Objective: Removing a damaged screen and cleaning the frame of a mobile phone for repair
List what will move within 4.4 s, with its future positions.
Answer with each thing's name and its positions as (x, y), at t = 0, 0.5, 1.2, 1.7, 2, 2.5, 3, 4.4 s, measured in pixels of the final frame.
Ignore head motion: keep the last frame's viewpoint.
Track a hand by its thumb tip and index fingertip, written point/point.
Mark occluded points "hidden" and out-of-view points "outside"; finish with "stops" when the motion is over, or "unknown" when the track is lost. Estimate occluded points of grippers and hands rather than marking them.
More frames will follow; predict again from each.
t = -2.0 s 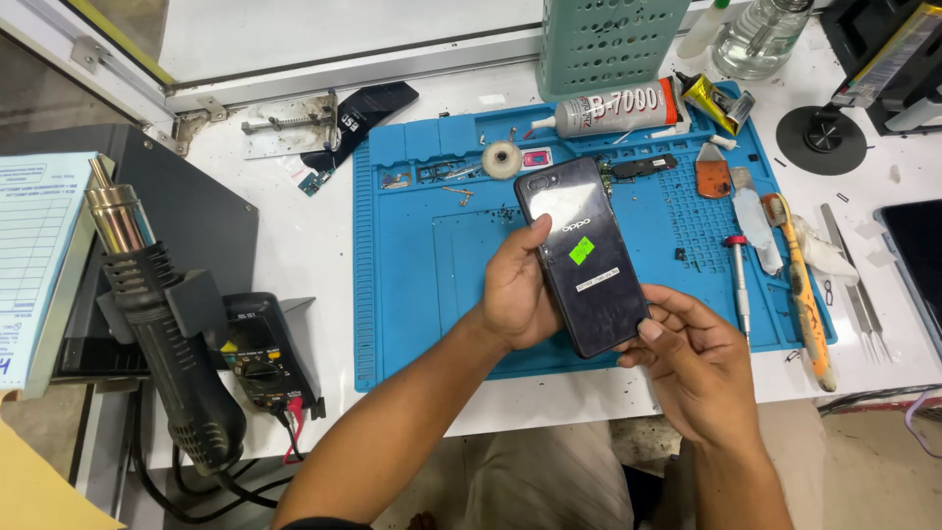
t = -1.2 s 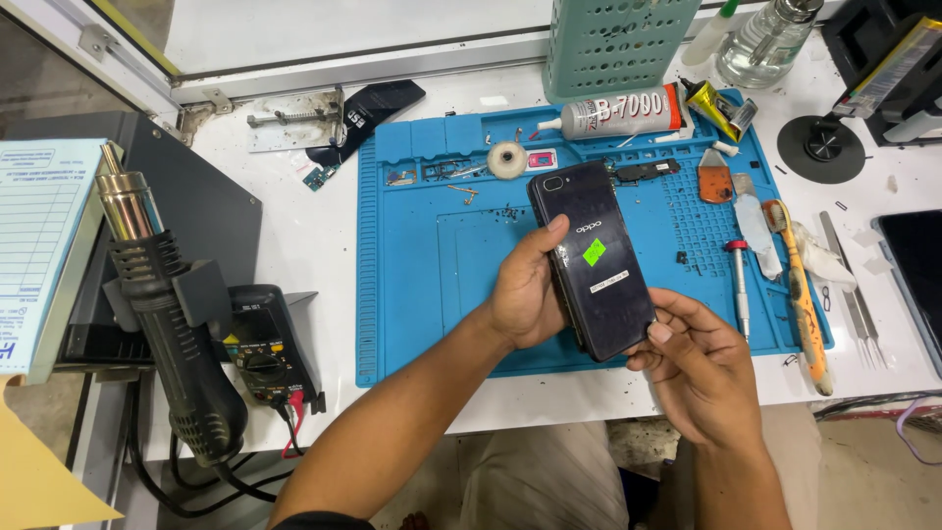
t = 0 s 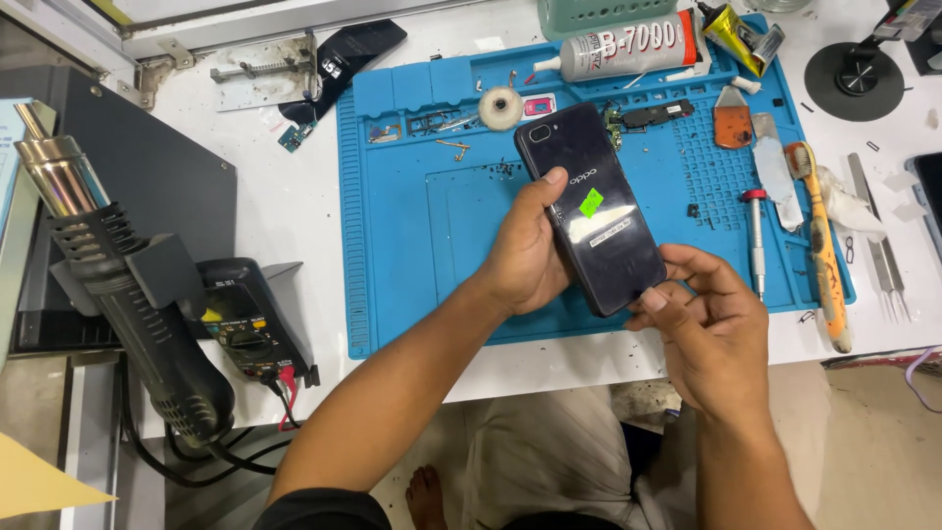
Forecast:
dark Oppo smartphone with green sticker: (592, 209) (584, 198) (616, 202) (587, 208) (595, 217) (586, 222) (587, 234) (638, 251)
left hand: (560, 174)/(614, 180) (544, 175)/(616, 165) (566, 163)/(613, 168) (549, 164)/(593, 157) (562, 172)/(603, 184) (611, 218)/(594, 197) (605, 232)/(593, 207) (677, 284)/(646, 233)
right hand: (651, 294)/(665, 252) (616, 305)/(627, 247) (603, 305)/(657, 259) (605, 321)/(608, 327) (629, 328)/(596, 323) (626, 331)/(588, 328) (633, 267)/(644, 302) (689, 251)/(698, 306)

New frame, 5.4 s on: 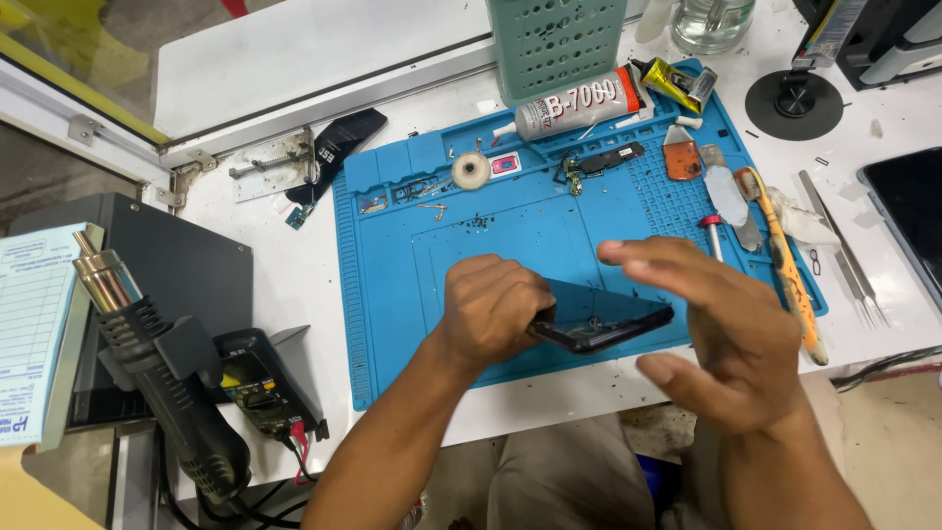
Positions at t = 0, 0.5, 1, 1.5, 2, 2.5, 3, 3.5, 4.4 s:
dark Oppo smartphone with green sticker: (596, 317) (579, 311) (619, 276) (640, 290) (636, 280) (651, 281) (605, 301) (583, 334) (589, 332)
left hand: (541, 284)/(541, 305) (550, 284)/(542, 305) (581, 310)/(548, 280) (600, 335)/(570, 319) (600, 318)/(576, 294) (572, 337)/(600, 293) (576, 350)/(627, 298) (591, 353)/(614, 359) (593, 343)/(613, 365)
right hand: (641, 359)/(629, 269) (618, 323)/(595, 309) (690, 298)/(675, 272) (729, 320)/(706, 292) (717, 259)/(693, 244) (735, 241)/(700, 236) (631, 272)/(648, 222) (604, 310)/(601, 299) (609, 299)/(601, 292)

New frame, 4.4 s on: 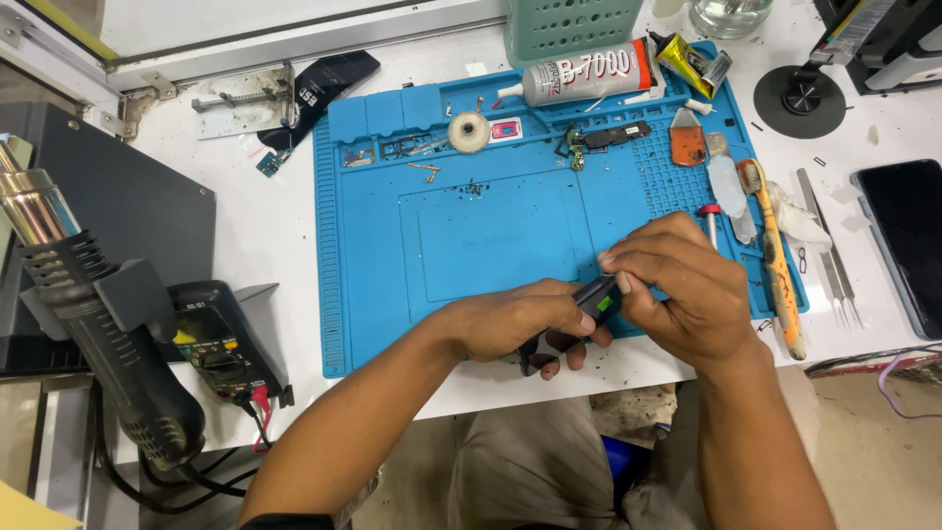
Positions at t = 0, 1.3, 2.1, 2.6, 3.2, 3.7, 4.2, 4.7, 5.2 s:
dark Oppo smartphone with green sticker: (589, 308) (601, 283) (587, 233) (579, 238) (597, 279) (584, 252) (582, 257) (586, 267) (585, 267)
left hand: (592, 319)/(605, 344) (581, 314)/(612, 323) (560, 274)/(618, 238) (526, 269)/(618, 234) (588, 309)/(629, 291) (609, 259)/(601, 267) (598, 262)/(582, 283) (600, 278)/(575, 303) (597, 275)/(582, 300)
right hand: (616, 275)/(608, 266) (763, 218)/(760, 214) (703, 326)/(680, 351) (689, 327)/(654, 350) (658, 257)/(651, 259) (635, 263)/(628, 257) (640, 256)/(624, 266) (641, 267)/(624, 278) (641, 264)/(627, 282)

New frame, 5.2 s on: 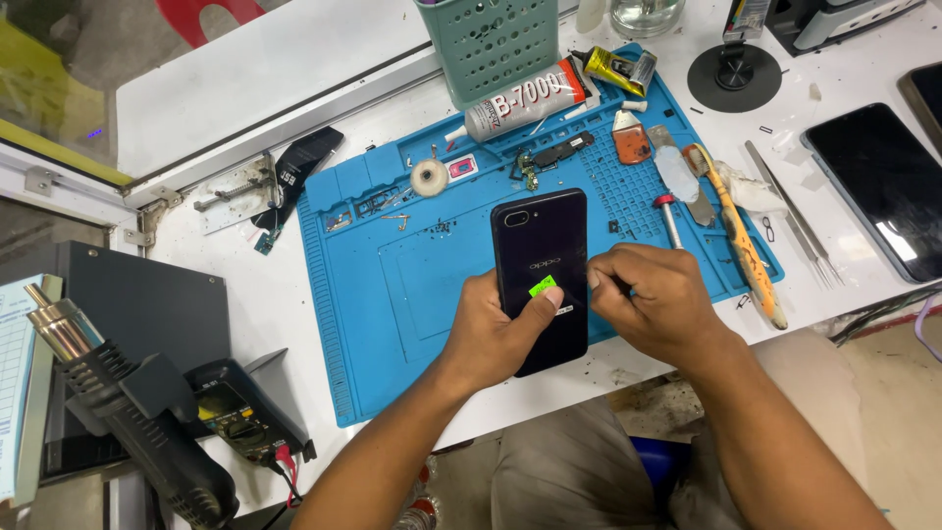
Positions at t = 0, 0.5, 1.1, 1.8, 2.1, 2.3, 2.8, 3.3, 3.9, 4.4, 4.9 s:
dark Oppo smartphone with green sticker: (542, 281) (540, 282) (537, 281) (541, 289) (543, 282) (543, 285) (546, 320) (522, 317) (505, 290) (566, 335) (563, 255)
left hand: (553, 286)/(544, 312) (553, 284)/(546, 301) (553, 279)/(554, 285) (548, 287)/(555, 286) (556, 283)/(558, 283) (554, 282)/(557, 285) (547, 323)/(570, 309) (522, 315)/(548, 296) (504, 290)/(527, 279) (565, 330)/(577, 327) (497, 258)/(542, 329)
right hand: (593, 267)/(586, 287) (593, 270)/(584, 283) (607, 265)/(585, 286) (595, 281)/(586, 289) (592, 274)/(599, 287) (592, 272)/(604, 290) (728, 212)/(716, 208) (713, 286)/(701, 294) (618, 378)/(658, 388) (635, 315)/(617, 285) (619, 295)/(601, 270)

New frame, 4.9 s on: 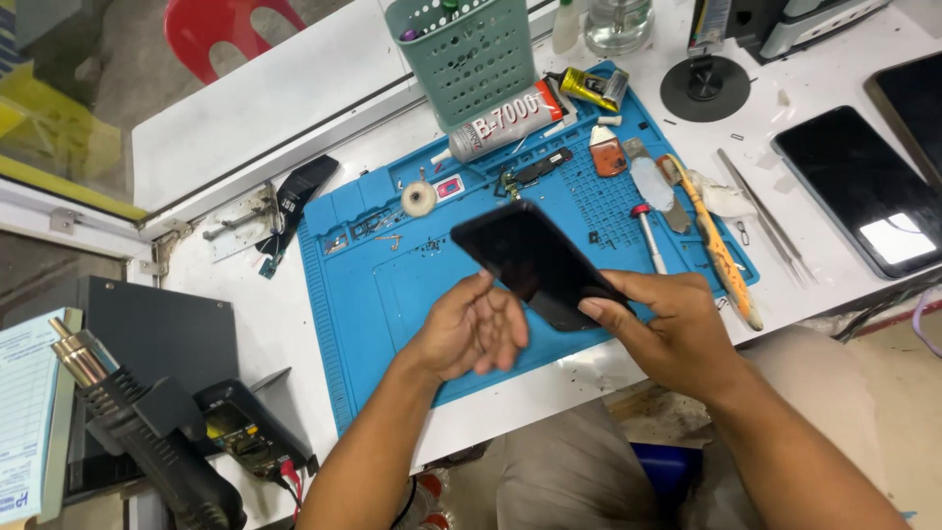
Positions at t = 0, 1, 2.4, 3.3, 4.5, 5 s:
dark Oppo smartphone with green sticker: (539, 266) (491, 264) (501, 285) (497, 291) (470, 270) (458, 268)
crumpled white tissue: (724, 199) (724, 199) (713, 190) hidden (526, 311) (530, 326)
left hand: (482, 271)/(528, 337) (507, 272)/(514, 260) (515, 281)/(524, 257) (507, 279)/(526, 261) (475, 257)/(494, 239) (461, 254)/(478, 232)
right hand: (593, 302)/(575, 279) (560, 320)/(513, 277) (713, 207)/(702, 176) outside (544, 322)/(510, 313) (556, 324)/(513, 331)

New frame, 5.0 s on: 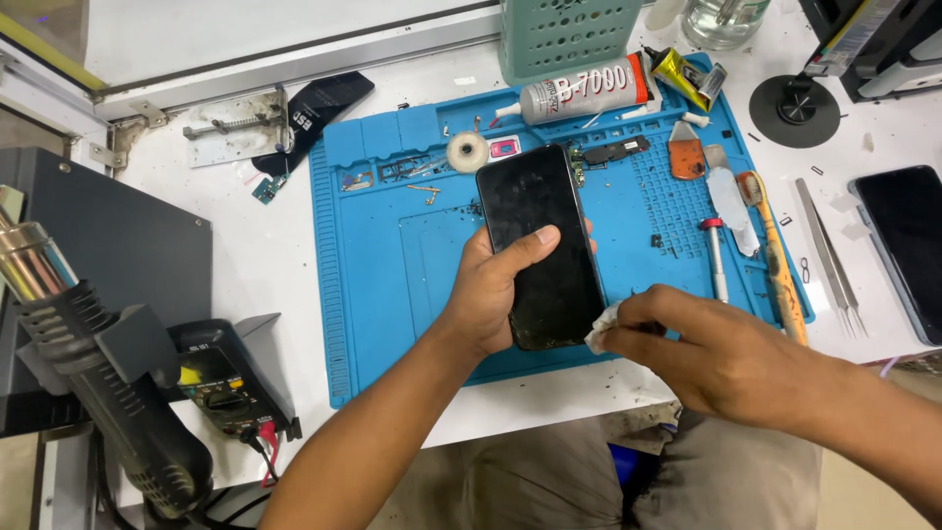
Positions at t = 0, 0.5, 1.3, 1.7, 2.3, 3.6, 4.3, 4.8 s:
dark Oppo smartphone with green sticker: (540, 247) (575, 280) (599, 304) (602, 318) (602, 319) (461, 218) (506, 231) (556, 276)
crumpled white tissue: (602, 328) (617, 222) (666, 229) (648, 245) (638, 241) (541, 282) (499, 341) (531, 188)
left hand: (554, 233)/(567, 211) (593, 270)/(605, 254) (620, 307)/(627, 287) (625, 326)/(615, 313) (625, 330)/(617, 314) (447, 204)/(490, 150) (427, 185)/(566, 192) (492, 214)/(600, 234)
right hand: (651, 336)/(601, 334) (636, 232)/(617, 225) (684, 235)/(671, 216) (669, 251)/(649, 236) (650, 251)/(641, 240) (544, 280)/(541, 270) (516, 319)/(503, 331) (531, 189)/(531, 190)

